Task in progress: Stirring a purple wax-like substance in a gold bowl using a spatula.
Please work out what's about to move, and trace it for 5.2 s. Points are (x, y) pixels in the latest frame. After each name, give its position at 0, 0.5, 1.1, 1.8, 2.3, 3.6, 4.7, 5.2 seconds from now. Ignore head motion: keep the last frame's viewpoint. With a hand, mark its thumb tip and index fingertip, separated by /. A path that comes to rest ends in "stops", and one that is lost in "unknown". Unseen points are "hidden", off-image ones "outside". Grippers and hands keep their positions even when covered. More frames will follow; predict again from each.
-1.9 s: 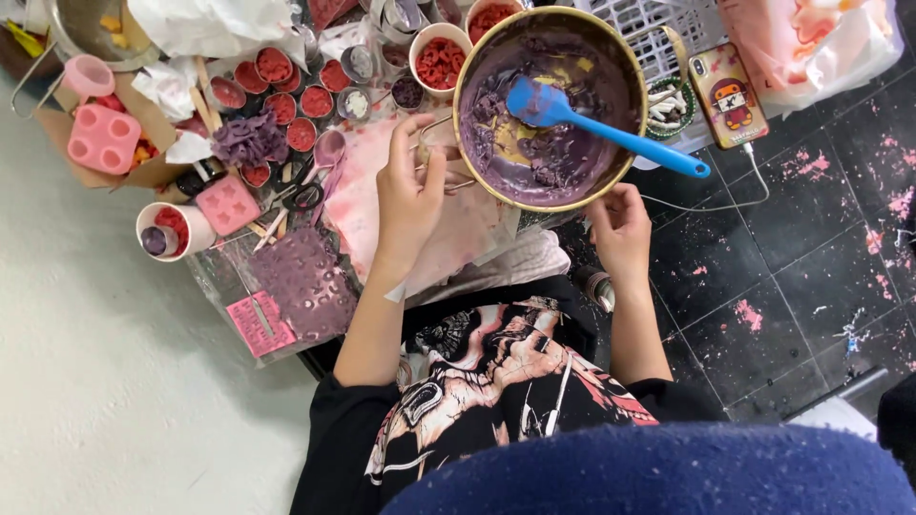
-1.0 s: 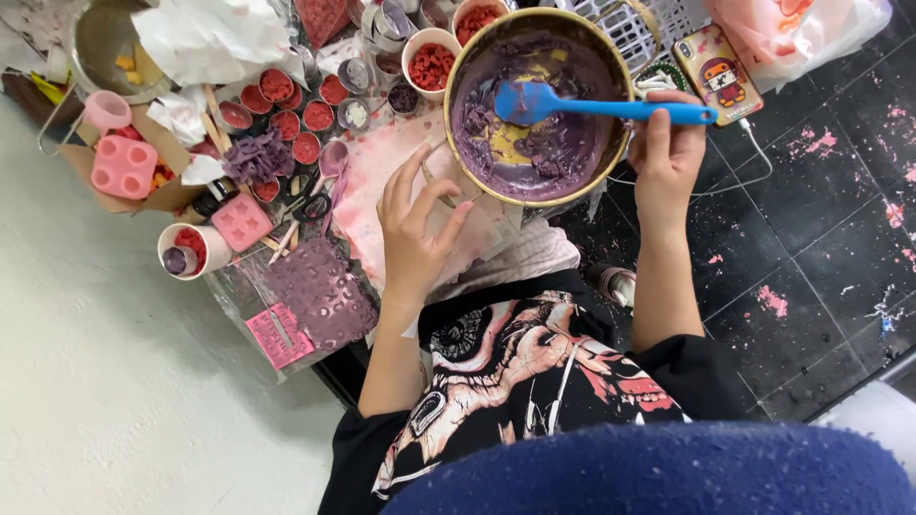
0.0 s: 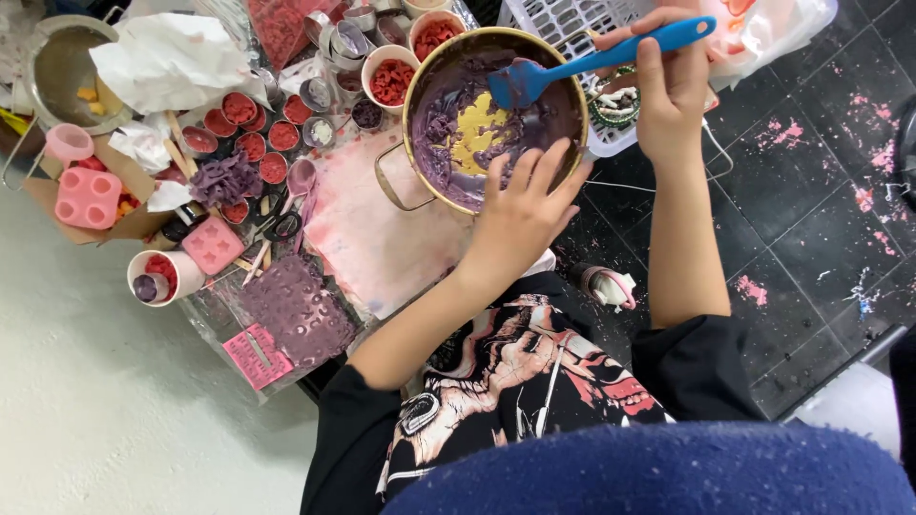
blue silicone spatula: (598, 60) (607, 83) (623, 76) (588, 60) (582, 68) (620, 105) (545, 172) (506, 168)
soft purple wax: (481, 126) (481, 126) (487, 117) (497, 138) (497, 136) (498, 137) (481, 119) (478, 105)
left hand: (570, 211)/(586, 159) (580, 202)/(561, 141) (535, 186)/(520, 165) (428, 185)/(395, 164) (438, 189)/(390, 179) (449, 195)/(396, 183) (460, 197)/(409, 195) (461, 200)/(416, 208)
right hand: (647, 41)/(644, 35) (661, 64)/(656, 55) (673, 63)/(668, 52) (601, 71)/(611, 54) (588, 67)/(597, 63) (621, 73)/(636, 83) (563, 140)/(544, 169) (530, 141)/(508, 171)

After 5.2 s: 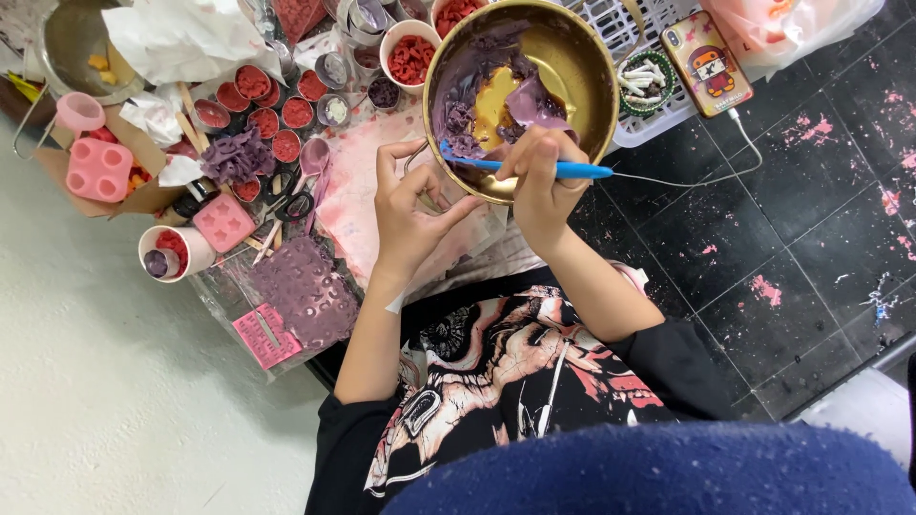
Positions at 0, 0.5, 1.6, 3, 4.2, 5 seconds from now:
blue silicone spatula: (524, 166) (527, 131) (559, 160) (552, 162) (543, 159) (536, 159)
left hand: (475, 197)/(429, 203) (478, 200)/(435, 204) (441, 155)/(427, 161) (430, 139)/(421, 137) (462, 112)/(454, 114) (441, 91)/(435, 74)
right hand: (550, 140)/(526, 169) (548, 117)/(528, 140) (596, 159)/(580, 170) (579, 170)/(567, 178) (563, 161)/(544, 175) (556, 166)/(539, 176)

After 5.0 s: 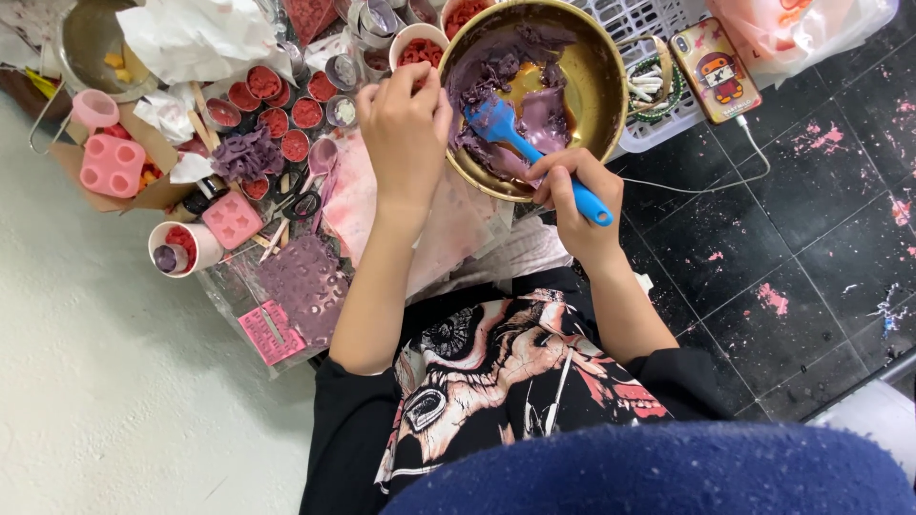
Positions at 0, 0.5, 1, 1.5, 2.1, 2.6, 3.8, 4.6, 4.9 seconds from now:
blue silicone spatula: (538, 159) (541, 161) (540, 161) (538, 161) (535, 161) (534, 162) (559, 170) (523, 159) (500, 159)
soft purple wax: (515, 100) (515, 100) (515, 100) (515, 100) (515, 100) (515, 100) (510, 109) (501, 104) (495, 99)
left hand: (444, 91)/(438, 74) (448, 97)/(445, 91) (430, 147)/(428, 130) (442, 147)/(438, 129) (449, 142)/(434, 112) (470, 154)/(447, 116) (425, 127)/(422, 97) (425, 142)/(422, 110) (425, 144)/(421, 112)
right hand: (558, 166)/(542, 176) (562, 165)/(543, 176) (559, 163)/(540, 175) (558, 165)/(539, 176) (555, 168)/(538, 178) (551, 171)/(536, 179) (619, 173)/(564, 188) (534, 173)/(524, 183) (491, 171)/(493, 176)

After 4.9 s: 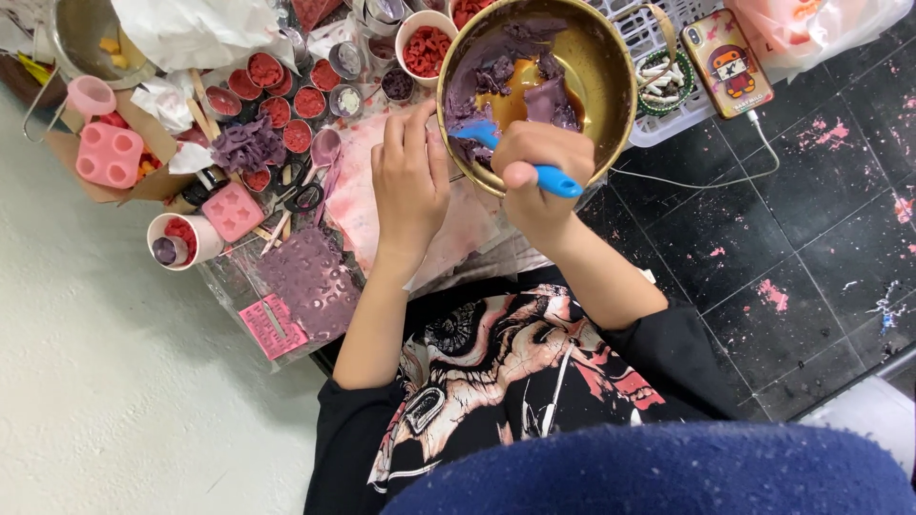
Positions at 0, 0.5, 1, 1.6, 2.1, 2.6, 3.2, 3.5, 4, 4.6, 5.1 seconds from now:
blue silicone spatula: (515, 154) (537, 144) (538, 152) (523, 153) (498, 108) (623, 106) (562, 41) (541, 13) (599, 3) (521, 31) (548, 82)
soft purple wax: (512, 92) (508, 94) (509, 99) (518, 91) (546, 96) (556, 122) (557, 131) (554, 115) (558, 114) (542, 136) (542, 136)
left hand: (435, 136)/(431, 104) (436, 145)/(429, 109) (436, 156)/(431, 119) (451, 181)/(444, 133) (459, 190)/(446, 138) (454, 178)/(429, 122) (453, 179)/(468, 150) (451, 181)/(468, 157) (460, 178)/(471, 152) (458, 186)/(471, 154) (469, 190)/(449, 126)
right hand: (508, 167)/(506, 171) (560, 142)/(536, 158) (555, 140)/(544, 171) (543, 153)/(527, 177) (483, 115)/(485, 133) (681, 91)/(640, 124) (570, 47)/(565, 40) outside/(559, 3) outside (511, 6)/(515, 8) (542, 80)/(558, 71)

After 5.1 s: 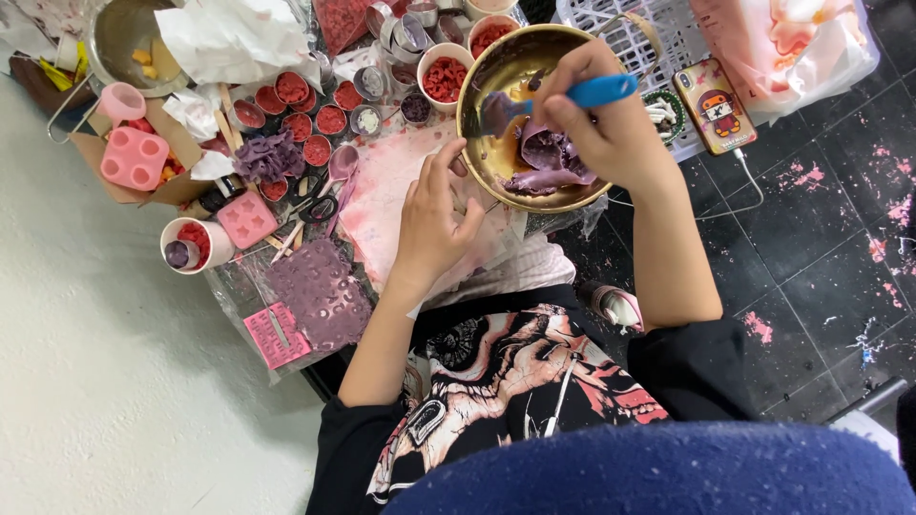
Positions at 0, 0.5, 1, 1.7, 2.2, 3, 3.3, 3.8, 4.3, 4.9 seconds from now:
blue silicone spatula: (555, 102) (553, 88) (609, 99) (613, 154) (609, 168) (607, 171) (609, 174) (596, 174) (594, 179) (600, 186)
gold metal bowl with handles: (550, 119) (550, 122) (544, 117) (536, 139) (533, 148) stops
soft purple wax: (550, 152) (550, 152) (554, 142) (546, 166) (544, 177) (557, 178) stops
left hand: (474, 201)/(458, 139) (468, 204)/(465, 152) (467, 197)/(447, 148) (432, 190)/(437, 155) (425, 187)/(433, 158) (536, 198)/(530, 161) (534, 184)/(525, 164) (522, 182)/(523, 162) (515, 174)/(510, 168) (518, 175)/(523, 142)
right hand: (550, 100)/(565, 92) (556, 81)/(561, 79) (636, 89)/(633, 92) (670, 159)/(657, 154) (663, 173)/(653, 169) (666, 173)/(650, 173) (666, 176)/(648, 175) (654, 177)/(634, 180) (651, 182)/(633, 184) (660, 193)/(640, 189)

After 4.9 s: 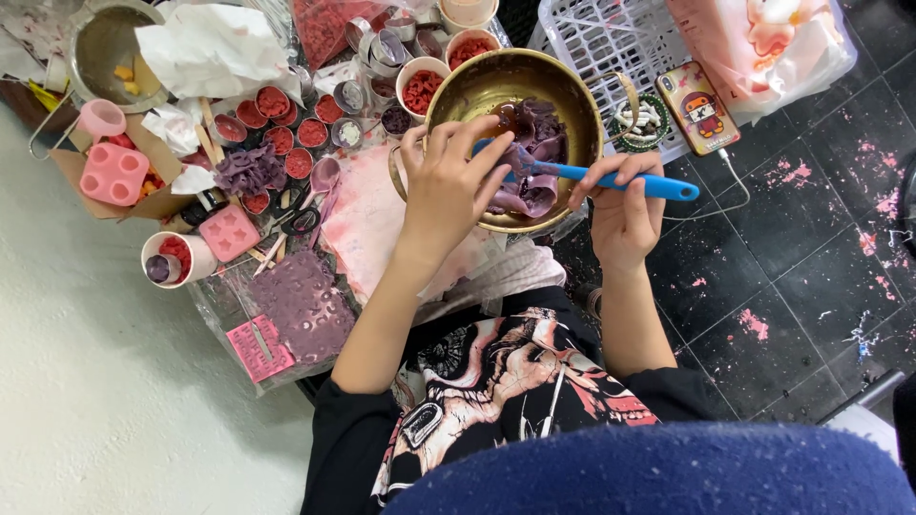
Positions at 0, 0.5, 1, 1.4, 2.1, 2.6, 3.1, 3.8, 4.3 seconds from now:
left hand: (503, 167)/(506, 134) (508, 176)/(508, 142) (498, 162)/(501, 131) (502, 160)/(503, 134) (515, 171)/(512, 160) (518, 178)/(529, 152) (523, 174)/(526, 160) (528, 175)/(535, 163) (521, 172)/(522, 148)
right hand: (643, 179)/(624, 176) (644, 183)/(622, 183) (642, 179)/(618, 182) (640, 177)/(618, 178) (633, 173)/(610, 174) (629, 171)/(607, 175) (627, 171)/(604, 176) (623, 173)/(601, 174) (647, 165)/(623, 169)

